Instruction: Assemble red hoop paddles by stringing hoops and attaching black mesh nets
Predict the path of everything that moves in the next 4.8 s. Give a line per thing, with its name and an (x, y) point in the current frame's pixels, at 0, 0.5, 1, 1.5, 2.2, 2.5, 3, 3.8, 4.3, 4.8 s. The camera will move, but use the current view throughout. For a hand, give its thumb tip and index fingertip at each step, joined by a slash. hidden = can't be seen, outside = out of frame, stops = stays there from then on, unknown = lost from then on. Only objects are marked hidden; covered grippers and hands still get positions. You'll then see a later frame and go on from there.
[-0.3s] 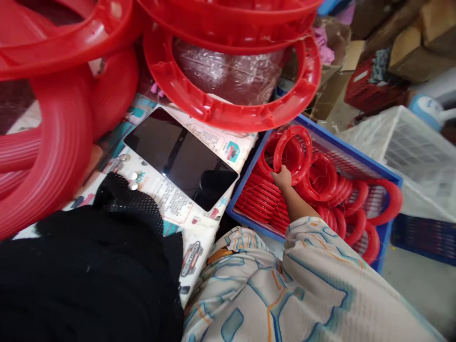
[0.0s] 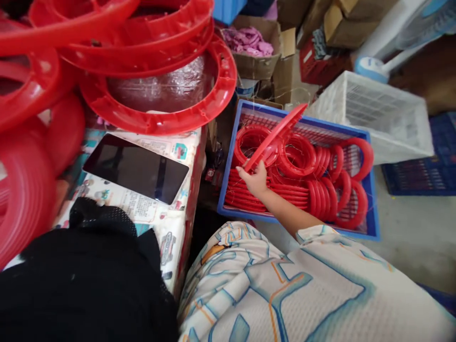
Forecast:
red hoop shell with wire string: (274, 139) (330, 114) hidden hidden hidden hidden hidden hidden hidden hidden
right hand: (237, 163)/(241, 158) (193, 262)/(218, 222) unknown

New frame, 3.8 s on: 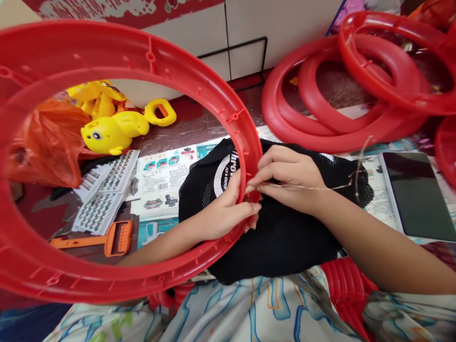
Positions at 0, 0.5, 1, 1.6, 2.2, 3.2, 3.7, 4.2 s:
red hoop shell with wire string: (114, 163) (130, 178) (121, 165) (112, 164) (144, 184) (173, 208) (157, 215) (165, 215)
left hand: (262, 204)/(256, 174) (259, 197)/(256, 167) (255, 205)/(252, 171) (255, 195)/(255, 179) (266, 209)/(252, 173) (276, 230)/(261, 195) (258, 216)/(251, 187) (270, 232)/(259, 203)
right hand: (250, 180)/(250, 186) (248, 182)/(252, 182) (253, 186)/(250, 190) (256, 187)/(254, 188) (253, 193)/(254, 194) stops

